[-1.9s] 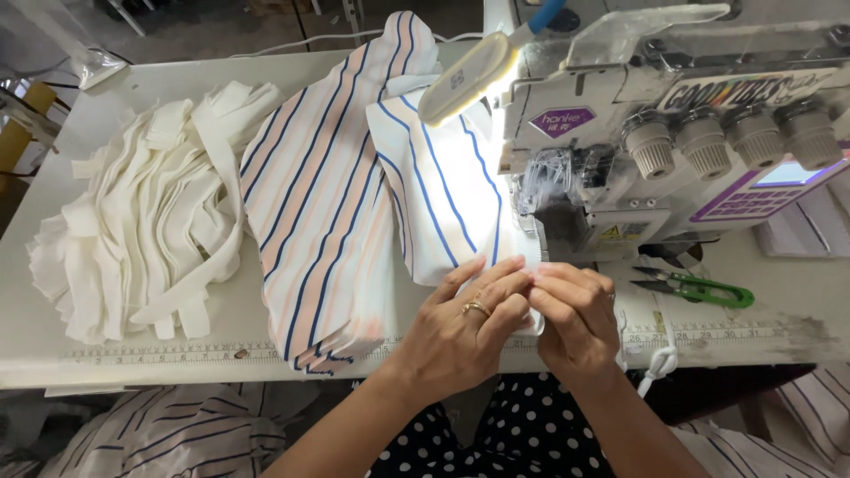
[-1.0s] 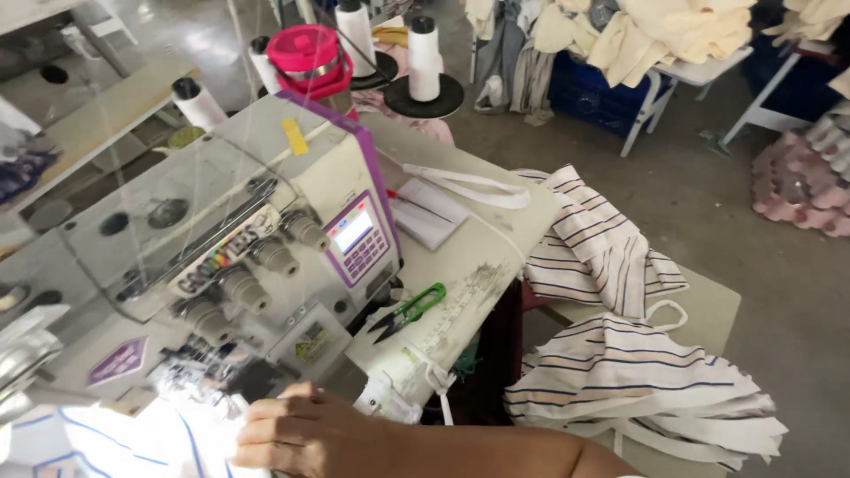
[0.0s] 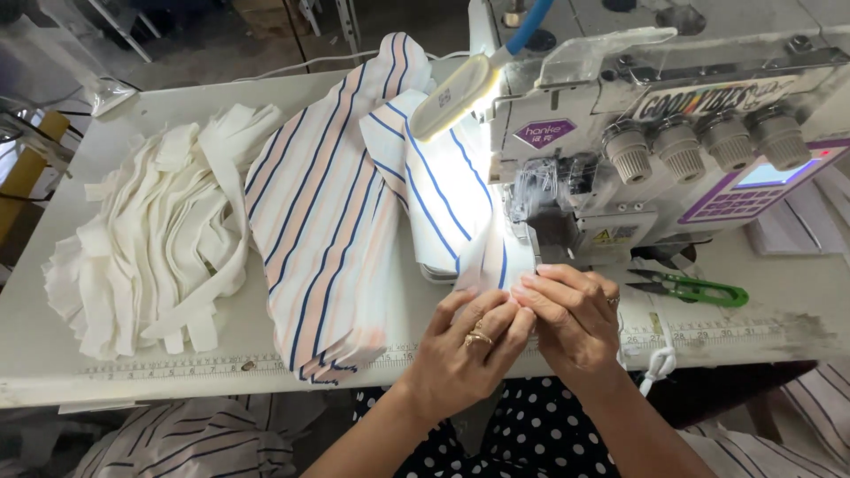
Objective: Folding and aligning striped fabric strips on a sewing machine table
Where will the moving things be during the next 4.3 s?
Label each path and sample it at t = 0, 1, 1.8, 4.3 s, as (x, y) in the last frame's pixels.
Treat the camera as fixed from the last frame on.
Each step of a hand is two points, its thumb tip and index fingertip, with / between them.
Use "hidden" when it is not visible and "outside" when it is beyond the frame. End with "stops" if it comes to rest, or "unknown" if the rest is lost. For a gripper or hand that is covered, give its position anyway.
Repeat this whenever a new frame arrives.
striped fabric panel with white binding: (452, 199) (435, 174) (411, 131) (576, 466)
left hand: (522, 326)/(529, 311) (522, 264)/(523, 257) (464, 181)/(483, 154) (563, 336)/(578, 337)
right hand: (532, 304)/(518, 287) (524, 266)/(522, 243) (654, 308)/(665, 287) outside

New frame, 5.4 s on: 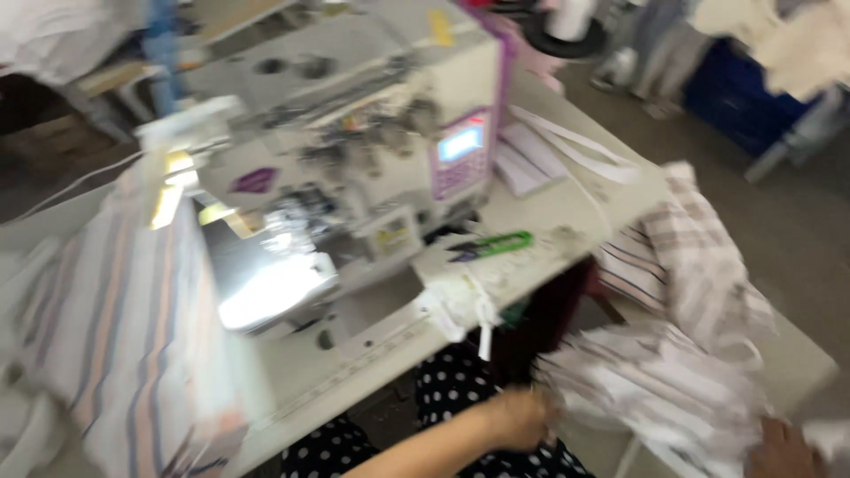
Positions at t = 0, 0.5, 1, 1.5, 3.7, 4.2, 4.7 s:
striped fabric panel: (120, 325) (120, 325) (215, 248) (204, 245) (307, 338) stops
white fabric strip: hidden hidden hidden hidden (16, 361) outside outside
left hand: (554, 436)/(556, 422) (257, 399)/(275, 402) (168, 154)/(148, 151) (129, 150)/(135, 129) (29, 465)/(25, 457) (65, 445)/(46, 454) outside
right hand: (750, 440)/(760, 397) (545, 299)/(521, 290) (465, 286)/(456, 284) (451, 293)/(444, 292) unknown

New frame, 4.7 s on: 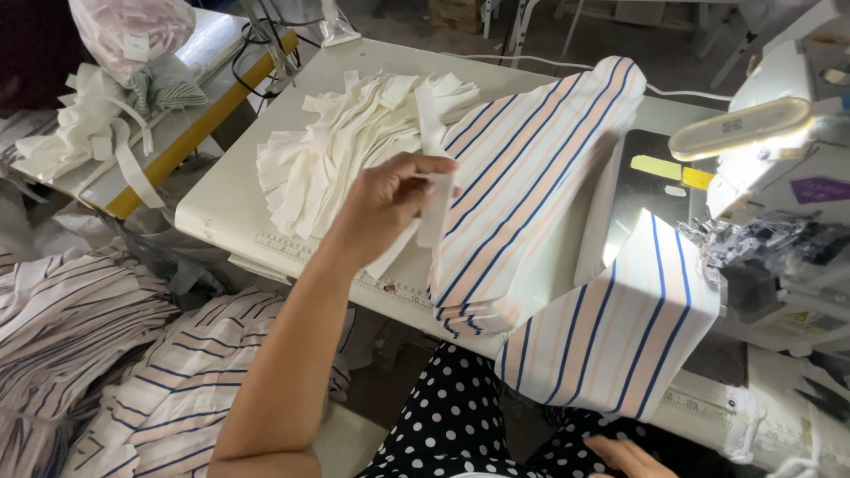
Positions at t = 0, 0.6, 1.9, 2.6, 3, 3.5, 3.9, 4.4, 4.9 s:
striped fabric panel: (624, 332) (624, 332) (624, 332) (624, 332) (624, 332) (622, 362) (617, 362) (616, 363) (622, 352)
white fabric strip: (433, 159) (568, 264) (641, 389) (676, 383) (675, 343) (679, 351) stops
left hand: (423, 200)/(452, 172) (607, 357)/(648, 327) (557, 286)/(571, 268) (706, 330)/(712, 318) (681, 283)/(678, 283) (699, 287)/(692, 282) (700, 285)/(688, 282) (703, 287)/(690, 279) (704, 313)/(708, 295)
right hand: (583, 466)/(583, 436) (638, 382)/(640, 363) outside (674, 374)/(669, 362) (673, 344)/(676, 349) (676, 350)/(679, 363) (678, 351)/(680, 365) (683, 349)/(708, 307) (686, 347)/(708, 309)

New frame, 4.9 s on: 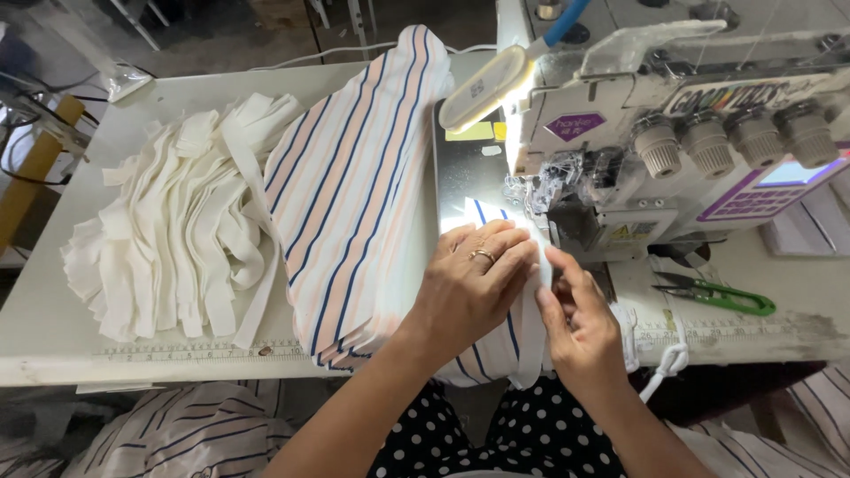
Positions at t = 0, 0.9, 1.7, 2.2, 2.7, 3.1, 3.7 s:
striped fabric panel: (491, 325) (487, 312) (471, 274) (463, 278) (476, 296) (474, 308) (465, 332)
white fabric strip: (534, 305) (529, 301) (532, 301) (479, 336) (434, 355) (431, 361) (394, 405)
left hand: (534, 267)/(533, 248) (534, 252)/(530, 242) (540, 347)/(521, 303) (451, 417)/(438, 367) (326, 452)/(337, 421) (326, 468)/(332, 432) outside
right hand: (543, 297)/(548, 254) (545, 301)/(546, 265) (534, 377)/(530, 349) (523, 400)/(501, 374) (500, 386)/(498, 374) (512, 448)/(482, 431) outside

